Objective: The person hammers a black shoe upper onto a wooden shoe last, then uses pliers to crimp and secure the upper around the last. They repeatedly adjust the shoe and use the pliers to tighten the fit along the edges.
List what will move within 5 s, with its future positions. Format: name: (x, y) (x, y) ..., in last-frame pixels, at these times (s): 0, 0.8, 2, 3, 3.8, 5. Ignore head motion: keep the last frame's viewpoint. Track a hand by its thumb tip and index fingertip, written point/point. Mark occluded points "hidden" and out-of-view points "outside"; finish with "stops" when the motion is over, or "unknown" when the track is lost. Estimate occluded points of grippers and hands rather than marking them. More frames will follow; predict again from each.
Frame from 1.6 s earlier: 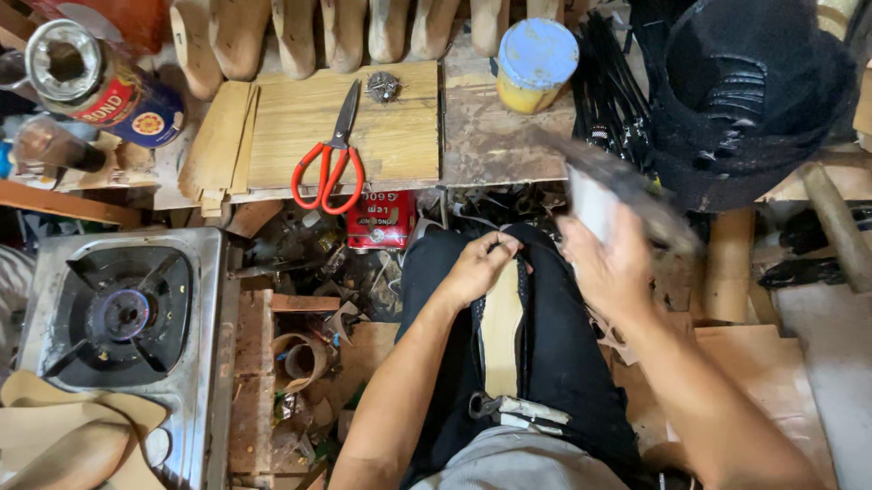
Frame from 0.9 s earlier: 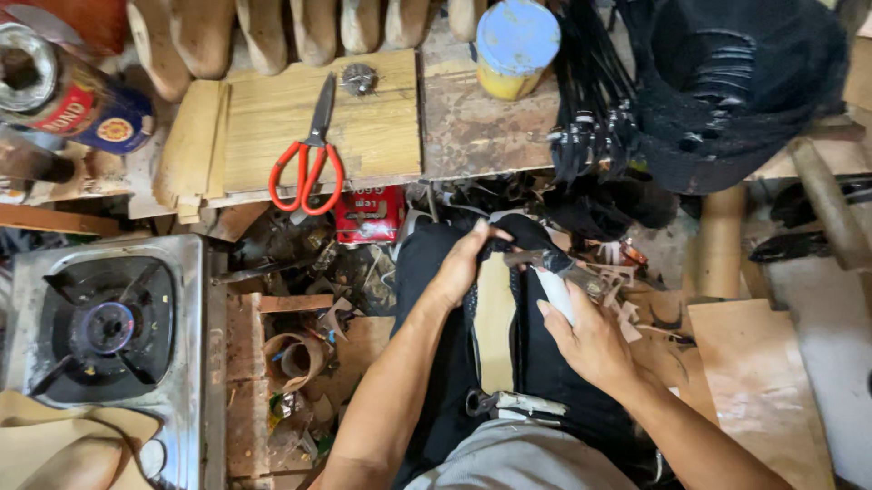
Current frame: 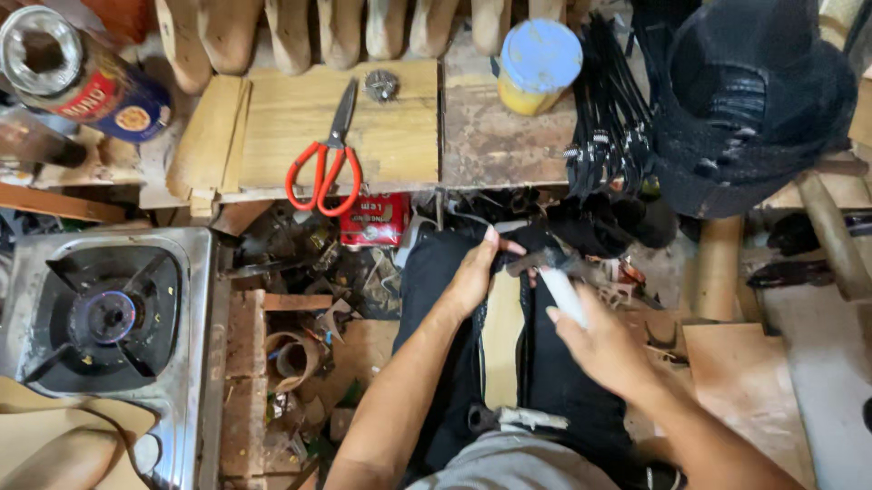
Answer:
hammer with white-wrapped handle: (559, 286) (604, 292) (600, 291) (516, 162) stops
black shoe upper on wooden last: (501, 335) (506, 333) (492, 346) (464, 320) (484, 324) (541, 364)
left hand: (490, 230)/(523, 254) (476, 226)/(529, 247) (468, 267)/(514, 292) (401, 239)/(450, 241) (410, 228)/(456, 225) (556, 343)/(551, 267)
right hand: (558, 319)/(570, 289) (569, 312)/(574, 289) (596, 327)/(585, 304) (536, 305)/(534, 272) (513, 454)/(543, 383) (598, 327)/(566, 292)

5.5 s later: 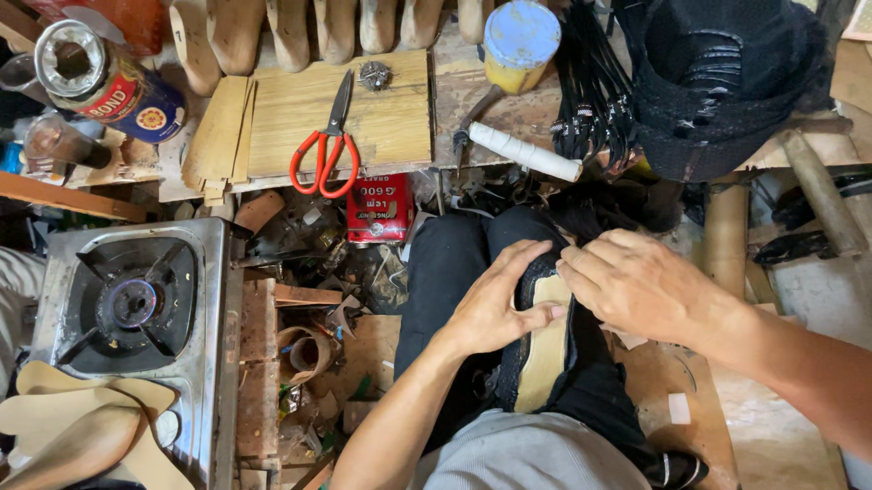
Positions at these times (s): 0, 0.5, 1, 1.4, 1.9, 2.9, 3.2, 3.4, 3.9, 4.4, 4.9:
black shoe upper on wooden last: (541, 338) (544, 340) (539, 340) (538, 346) (530, 348) (506, 326) (513, 329) (512, 330) (496, 328) stops
pliers with white-wrapped handles: hidden hidden hidden hidden hidden (563, 312) (565, 286) (554, 276) (542, 273) (408, 84) (422, 76)
left hand: (561, 313)/(547, 241) (561, 315)/(551, 246) (557, 315)/(536, 243) (553, 318)/(538, 255) (541, 313)/(526, 258) (515, 286)/(493, 238) (528, 291)/(507, 241) (529, 285)/(504, 240) (495, 277)/(476, 236) (492, 276)/(482, 244) (486, 281)/(478, 248)
right hand: (589, 291)/(565, 259) (580, 272)/(578, 261) (571, 300)/(563, 257) (560, 306)/(553, 271) (548, 299)/(544, 273) (581, 328)/(557, 311) (574, 308)/(579, 300) (581, 300)/(563, 266) (573, 290)/(566, 281) (427, 97)/(428, 92) (442, 90)/(438, 82)

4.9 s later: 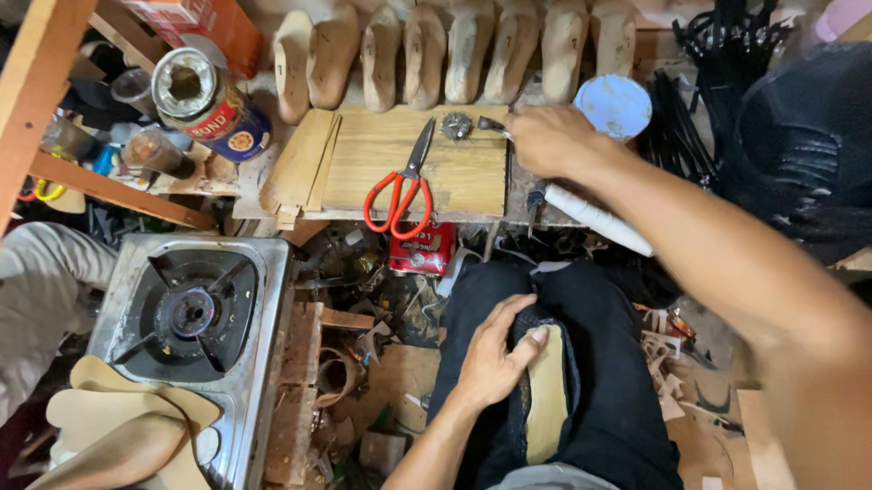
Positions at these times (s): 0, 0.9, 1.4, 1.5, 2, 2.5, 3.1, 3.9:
black shoe upper on wooden last: (545, 385) (561, 389) (552, 389) (551, 388) (547, 393) (554, 396) (556, 311) (546, 311)
pliers with white-wrapped handles: (504, 131) (638, 350) (590, 361) (590, 360) (597, 385) (616, 386) (634, 363) (553, 365)
left hand: (540, 336)/(532, 299) (577, 357)/(561, 303) (565, 354)/(551, 302) (564, 354)/(551, 301) (554, 359)/(542, 304) (562, 372)/(552, 313) (514, 333)/(494, 291) (509, 356)/(525, 323)
right hand: (515, 141)/(510, 132) (623, 359)/(643, 378) (583, 367)/(583, 356) (582, 365)/(581, 352) (610, 399)/(582, 386) (606, 386)/(588, 383) (616, 381)/(599, 356) (555, 382)/(555, 343)

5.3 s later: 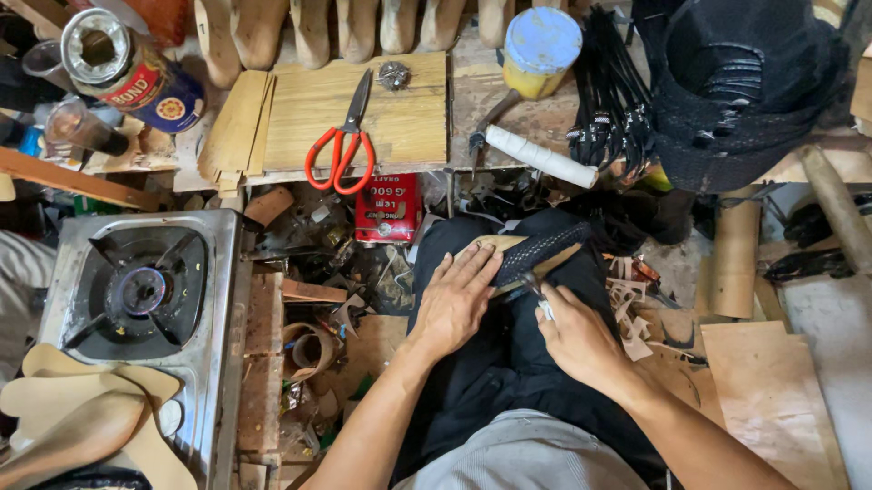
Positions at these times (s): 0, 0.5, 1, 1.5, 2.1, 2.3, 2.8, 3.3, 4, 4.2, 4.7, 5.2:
black shoe upper on wooden last: (518, 259) (518, 255) (515, 253) (519, 258) (510, 255) (510, 255) (512, 257) (535, 220) (500, 259) stops
pliers with white-wrapped handles: (542, 301) (539, 303) (556, 298) (553, 269) (525, 293) (515, 290) (563, 274) (598, 304) (516, 310) (520, 310) (523, 311) (528, 314)
left hand: (491, 294)/(499, 254) (508, 281)/(510, 238) (525, 258)/(518, 228) (516, 258)/(518, 219) (445, 278)/(450, 250) (450, 281)/(454, 254) (452, 284)/(455, 251) (568, 222)/(554, 197) (483, 287)/(482, 252) (480, 293)/(486, 260) (481, 296)/(485, 262) (506, 275)/(516, 242)
right hand: (543, 315)/(539, 288) (542, 309)/(528, 305) (549, 305)/(554, 305) (550, 278)/(552, 279) (509, 291)/(517, 290) (502, 291)/(513, 292) (551, 280)/(550, 291) (587, 306)/(571, 304) (517, 322)/(507, 298) (524, 322)/(516, 294) (524, 326)/(524, 299) (525, 327)/(519, 318)

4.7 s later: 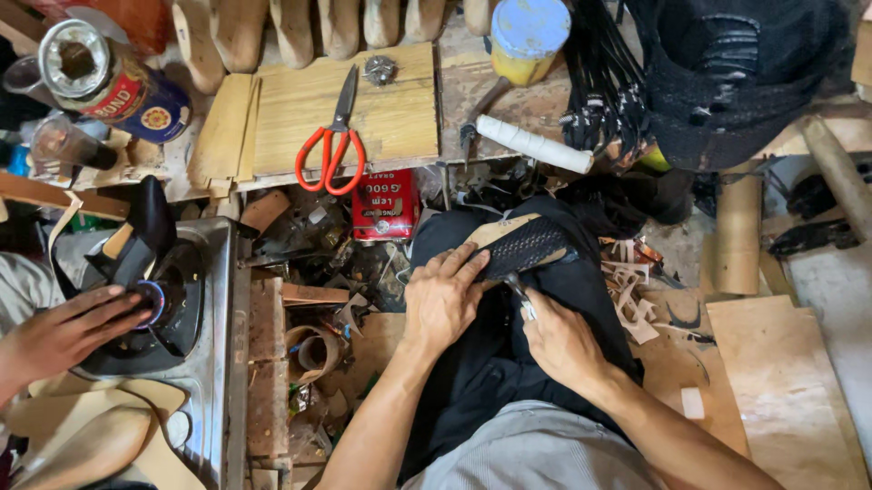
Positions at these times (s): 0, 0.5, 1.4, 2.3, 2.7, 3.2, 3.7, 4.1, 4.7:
pliers with white-wrapped handles: (525, 302) (530, 304) (579, 289) (491, 320) (506, 314) (533, 307) (532, 288) (538, 279) (490, 299)
left hand: (481, 290)/(483, 255) (505, 267)/(514, 232) (507, 262)/(507, 225) (463, 301)/(459, 251) (467, 304)/(462, 257) (474, 279)/(481, 246) (470, 272)/(480, 239) (472, 284)/(481, 241) (460, 292)/(473, 234)
right hand: (526, 317)/(524, 290) (527, 317)/(521, 308) (557, 287)/(564, 271) (492, 328)/(477, 320) (503, 322)/(508, 324) (526, 308)/(524, 298) (524, 291)/(529, 284) (534, 284)/(544, 287) (493, 308)/(504, 308)

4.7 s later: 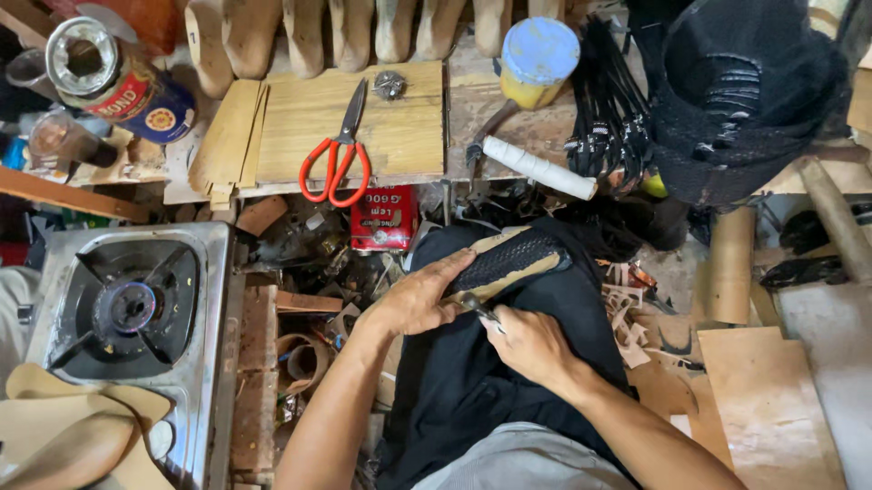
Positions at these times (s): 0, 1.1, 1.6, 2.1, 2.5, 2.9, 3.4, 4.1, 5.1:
black shoe upper on wooden last: (496, 269) (533, 348) (537, 349) (540, 352) (538, 350) (539, 349) (536, 357) (524, 359) (531, 348)
pliers with white-wrapped handles: (486, 316) (578, 328) (581, 324) (588, 325) (602, 339) (595, 352) (595, 354) (549, 336) (567, 309)
left hand: (457, 307)/(472, 250) (544, 315)/(540, 260) (555, 319)/(549, 264) (551, 318)/(550, 265) (539, 306)/(546, 261) (544, 320)/(537, 258) (542, 317)/(551, 282) (536, 288)/(538, 296) (542, 316)/(540, 248)
right hand: (489, 325)/(500, 325) (584, 346)/(570, 340) (574, 338)/(574, 344) (584, 337)/(590, 339) (594, 349)/(607, 361) (588, 359)/(588, 366) (591, 368)/(607, 389) (543, 337)/(556, 332) (596, 336)/(572, 285)

